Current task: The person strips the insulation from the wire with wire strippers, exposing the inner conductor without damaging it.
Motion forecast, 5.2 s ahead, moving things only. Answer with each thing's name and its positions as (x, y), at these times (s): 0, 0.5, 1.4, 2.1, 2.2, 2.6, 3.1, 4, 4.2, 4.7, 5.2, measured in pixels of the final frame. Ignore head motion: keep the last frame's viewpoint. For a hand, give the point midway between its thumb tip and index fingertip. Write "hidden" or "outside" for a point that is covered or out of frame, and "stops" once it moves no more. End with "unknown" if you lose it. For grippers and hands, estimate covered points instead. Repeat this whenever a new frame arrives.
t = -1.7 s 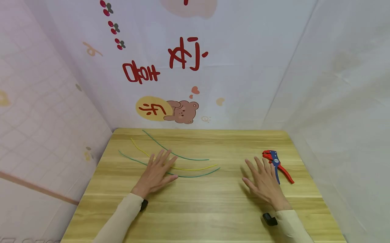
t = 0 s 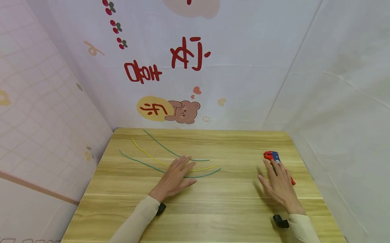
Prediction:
left hand: (195, 173) (201, 176) (206, 180) (205, 179) (205, 179) (203, 180) stops
right hand: (263, 170) (268, 167) (275, 168) (277, 168) (277, 169) (276, 169) (275, 170) (278, 172) stops

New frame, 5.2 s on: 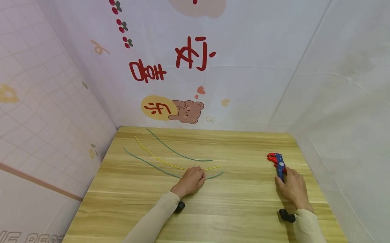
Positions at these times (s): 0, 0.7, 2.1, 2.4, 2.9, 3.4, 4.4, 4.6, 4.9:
red and blue wire stripper: (282, 167) (281, 168) (281, 171) (279, 171) (274, 171) (269, 171) (261, 172) (260, 171) (255, 169)
right hand: (283, 174) (282, 175) (282, 176) (279, 175) (273, 173) (267, 173) (255, 172) (253, 171) (251, 170)

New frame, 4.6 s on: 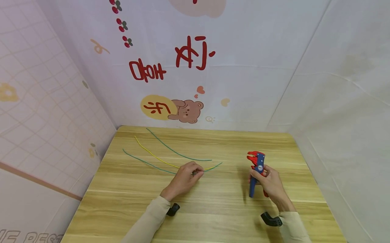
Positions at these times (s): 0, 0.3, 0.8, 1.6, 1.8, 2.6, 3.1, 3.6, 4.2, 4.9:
red and blue wire stripper: (259, 170) (254, 169) (249, 169) (244, 171) (244, 171) (241, 174) (239, 176) (237, 177) stops
green wire: (171, 172) (170, 171) (171, 171) (170, 170) (170, 169) (171, 167) (171, 167) (172, 166) (174, 165) (174, 164)
right hand: (253, 170) (250, 169) (247, 166) (240, 168) (237, 170) (234, 174) (231, 178) (228, 181) (226, 184) (227, 186)

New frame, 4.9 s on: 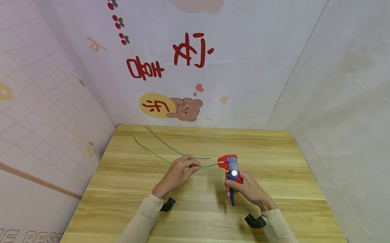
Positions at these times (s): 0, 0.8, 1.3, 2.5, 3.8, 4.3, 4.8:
right hand: (226, 184) (224, 188) (223, 188) (223, 185) (218, 186) stops

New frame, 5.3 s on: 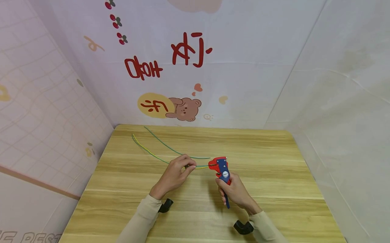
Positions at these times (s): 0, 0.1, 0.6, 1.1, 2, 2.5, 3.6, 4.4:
right hand: (216, 184) (215, 184) (216, 185) (217, 180) (215, 182) (216, 181) (220, 180) (223, 180)

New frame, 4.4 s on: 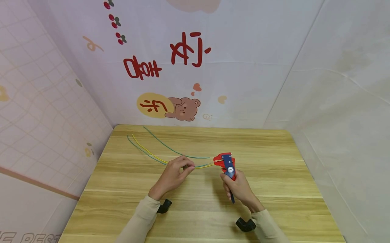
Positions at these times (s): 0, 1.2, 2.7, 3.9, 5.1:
green wire: (165, 164) (164, 166) (163, 168) (158, 170) (156, 171)
left hand: (194, 171) (195, 174) (196, 177) (194, 180) (193, 182)

